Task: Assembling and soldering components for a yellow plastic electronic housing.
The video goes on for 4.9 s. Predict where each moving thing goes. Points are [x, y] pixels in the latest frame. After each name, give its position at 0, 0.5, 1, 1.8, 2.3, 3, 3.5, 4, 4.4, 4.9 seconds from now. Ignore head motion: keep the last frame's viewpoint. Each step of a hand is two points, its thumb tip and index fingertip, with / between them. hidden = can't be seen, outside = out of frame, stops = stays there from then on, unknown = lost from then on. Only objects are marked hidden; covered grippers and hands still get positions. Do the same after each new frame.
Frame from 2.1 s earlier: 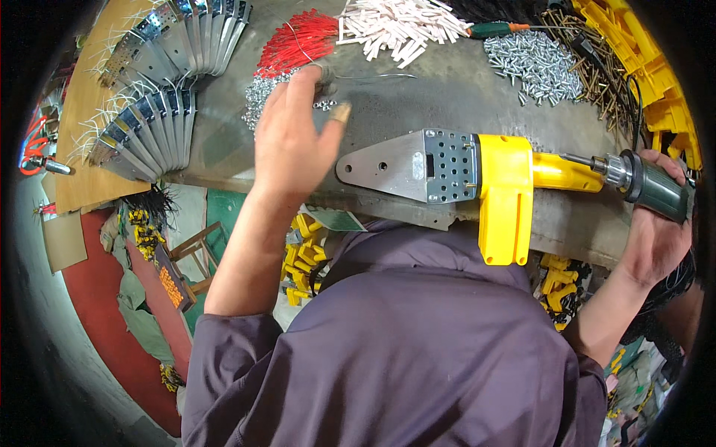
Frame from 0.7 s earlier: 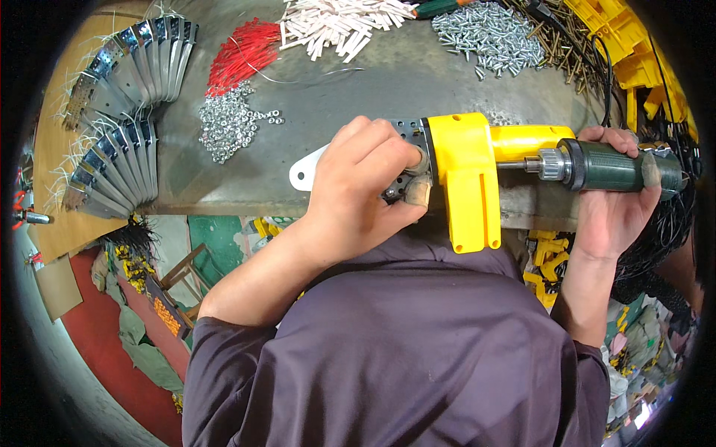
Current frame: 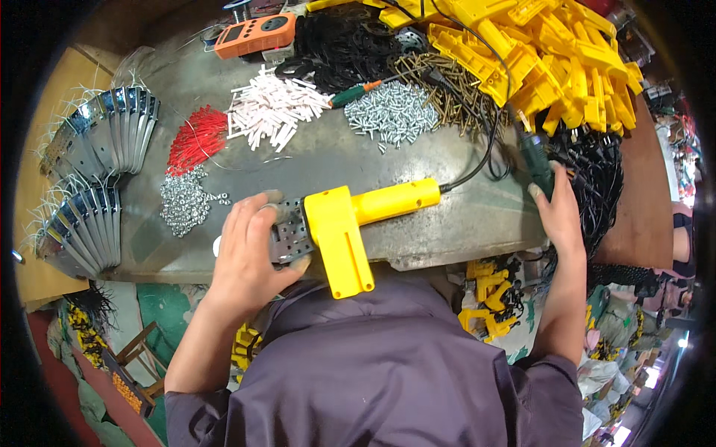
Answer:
assembled yellow welding tool with metal plate and cord: [327, 221] [332, 219] [293, 193] [204, 172] [192, 194] [192, 194] [213, 160] [210, 154] [210, 164] [127, 379]
dark green electric screwdriver: [538, 163] hidden hidden hidden hidden [531, 183] stops
left hand: [298, 259]/[281, 211] [276, 268]/[256, 222] [249, 249]/[226, 223] [221, 239]/[185, 221] [255, 306]/[214, 276] [230, 302]/[181, 288] [249, 225]/[225, 192] [248, 227]/[228, 192] [244, 221]/[228, 189] [105, 355]/[88, 301]
right hand: [537, 185]/[554, 161] [448, 87]/[461, 74] outside [284, 4]/outside [240, 220]/[215, 202] [242, 260]/[211, 232] [249, 107]/[222, 86] [251, 141]/[230, 122] outside unknown

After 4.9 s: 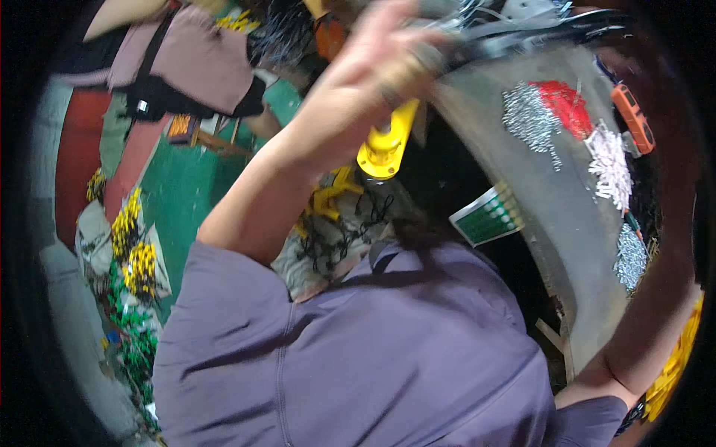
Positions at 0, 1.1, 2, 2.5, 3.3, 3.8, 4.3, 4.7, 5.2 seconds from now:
assembled yellow welding tool with metal plate and cord: [394, 117] [308, 193] hidden hidden hidden hidden hidden hidden hidden
perforated metal heating plate with white leads: hidden hidden [581, 81] [581, 208] [579, 235] [569, 255] [580, 267] [570, 261] [574, 263]
black spacer gasket: hidden hidden hidden [651, 226] [607, 288] [600, 285] [589, 284] [582, 275] [588, 278]
left hand: [428, 71]/[435, 26] [354, 217]/[353, 212] [568, 110]/[592, 74] [559, 210]/[599, 211] [558, 238]/[599, 230] [549, 248]/[588, 247] [566, 297]/[614, 263] [563, 287]/[606, 262] [563, 290]/[614, 260]

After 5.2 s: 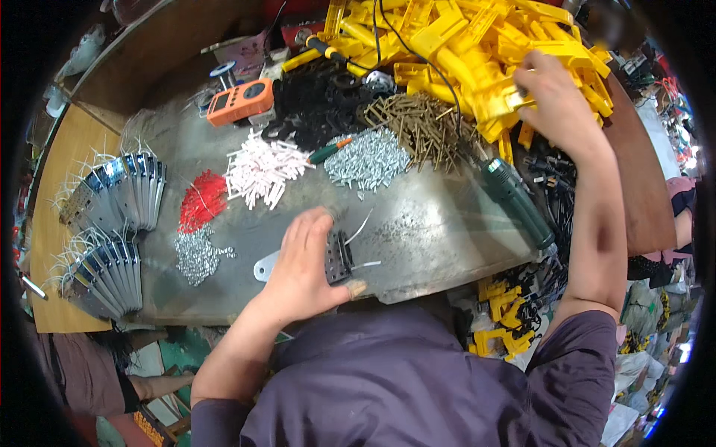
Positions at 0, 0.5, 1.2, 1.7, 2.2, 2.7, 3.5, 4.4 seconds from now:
perforated metal heating plate with white leads: [328, 259] [288, 259] [288, 259] [288, 259] [288, 259] [288, 259] [288, 259] [333, 260]
yellow plastic housing half: [500, 104] [280, 186] [317, 256] [345, 283] [354, 271] [339, 249] [334, 213] [380, 231]
long brass bolts: hidden hidden [442, 139] [456, 150] [387, 241] [343, 214] [273, 172] hidden
left hand: [351, 279]/[333, 214] [275, 228]/[283, 201] [295, 271]/[298, 229] [329, 291]/[320, 243] [332, 286]/[338, 250] [320, 270]/[342, 252] [319, 231]/[310, 208] [342, 272]/[336, 211]
right hand: [529, 102]/[523, 82] [395, 211]/[400, 186] [439, 143]/[445, 130] [456, 161]/[461, 142] [396, 259]/[391, 232] [359, 240]/[361, 224] [372, 210]/[358, 197] [428, 244]/[401, 220]

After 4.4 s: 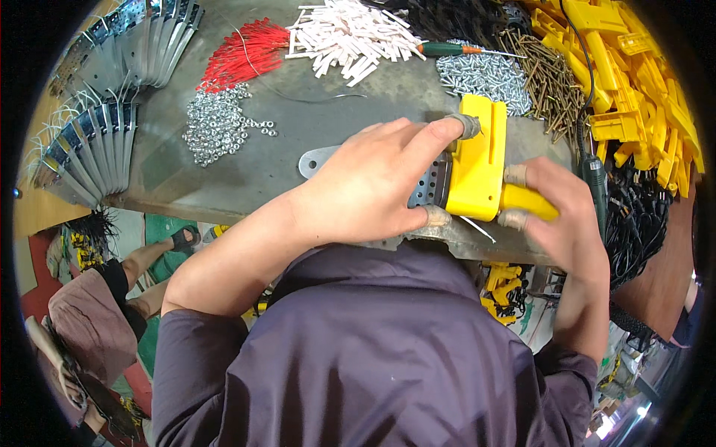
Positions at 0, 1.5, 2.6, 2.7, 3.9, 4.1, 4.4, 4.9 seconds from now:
dark green electric screwdriver: [595, 192] [556, 155] [560, 160] [560, 159] [563, 160] [564, 158] [583, 186] [563, 189]
perforated metal heating plate with white leads: [420, 184] [358, 195] [329, 194] [329, 194] [366, 206] [366, 206] [332, 185] [357, 186]
black spacer gasket: [445, 184] [380, 187] [388, 186] [388, 186] [390, 192] [393, 186] [393, 178] [382, 178]
yellow plastic housing half: [483, 173] [420, 166] [429, 168] [429, 168] [427, 165] [429, 162] [431, 160] [421, 162]
left hand: [418, 200]/[451, 126] [380, 222]/[377, 127] [271, 137]/[275, 102] [274, 136]/[277, 103] [346, 176]/[366, 151] [358, 175]/[367, 147] [259, 144]/[249, 113] [349, 208]/[350, 172]
right hand: [524, 213]/[515, 174] [610, 157]/[582, 135] [608, 160]/[582, 137] [608, 159]/[582, 136] [614, 162]/[592, 140] [609, 157]/[588, 133] [632, 194]/[614, 163] [621, 197]/[594, 169]

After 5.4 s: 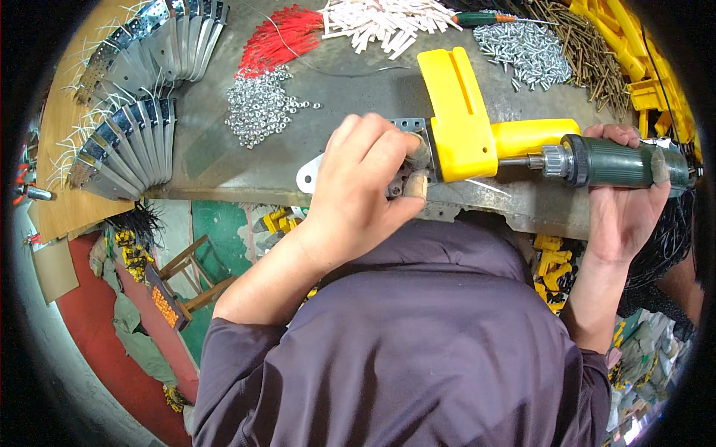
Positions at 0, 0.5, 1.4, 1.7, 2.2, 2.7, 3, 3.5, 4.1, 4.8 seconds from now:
dark green electric screwdriver: [610, 162] [608, 169] [638, 158] stops
perforated metal heating plate with white leads: [397, 168] [402, 162] [337, 134] [355, 123] [354, 125] [358, 131] [355, 159] stops
black spacer gasket: [433, 150] [433, 147] hidden hidden hidden hidden [402, 142] [402, 142] [402, 142] hidden
yellow plastic housing half: [470, 132] [471, 130] [401, 118] [412, 126] [410, 127] [410, 132] [452, 137] stops
black power cord: hidden hidden hidden [686, 243] [693, 243] hidden [685, 213] [617, 106] [615, 118] [624, 126]
left hand: [398, 173]/[413, 137] [410, 183]/[406, 159] [322, 124]/[329, 77] [363, 138]/[342, 80] [366, 143]/[343, 84] [366, 150]/[333, 73] [578, 300]/[575, 191] [490, 218]/[513, 173] [407, 39]/[403, 7] [513, 149]/[486, 78]
right hand: [662, 166]/[637, 142] [658, 178]/[635, 153] [686, 212]/[689, 208] [684, 238]/[687, 235] [697, 239]/[696, 234] unknown

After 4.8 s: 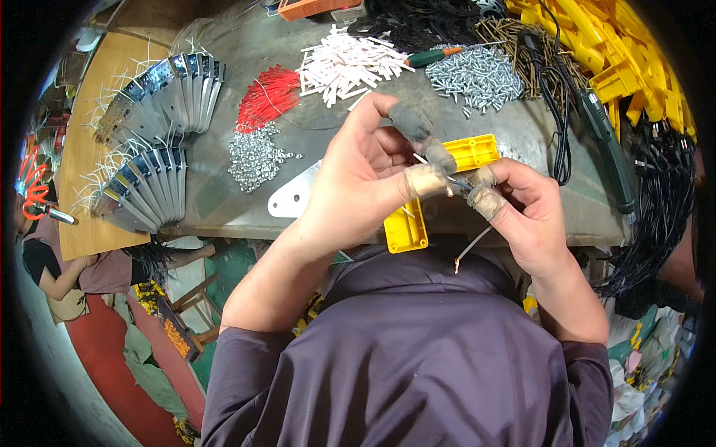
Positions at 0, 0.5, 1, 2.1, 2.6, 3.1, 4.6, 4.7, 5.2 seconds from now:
black power cord: [557, 123] [560, 134] [560, 135] [556, 139] [551, 137] [550, 138] [559, 139] stops
white insulating sleeve: [423, 160] [421, 172] [416, 178] [432, 193] hidden hidden hidden hidden hidden
left hand: [441, 173]/[415, 117] [443, 184]/[412, 128] [440, 197]/[415, 142] [424, 206]/[409, 156] [413, 179]/[380, 116] [420, 212]/[390, 138] [436, 201]/[406, 128] [436, 197]/[401, 131] [442, 205]/[417, 127]
right hand: [476, 199]/[470, 189] [477, 209]/[472, 191] [472, 218]/[468, 201] [460, 215]/[456, 177] [448, 200]/[453, 194] [444, 210]/[447, 200] [464, 204]/[466, 195] [466, 209]/[469, 193] [480, 196]/[486, 190]

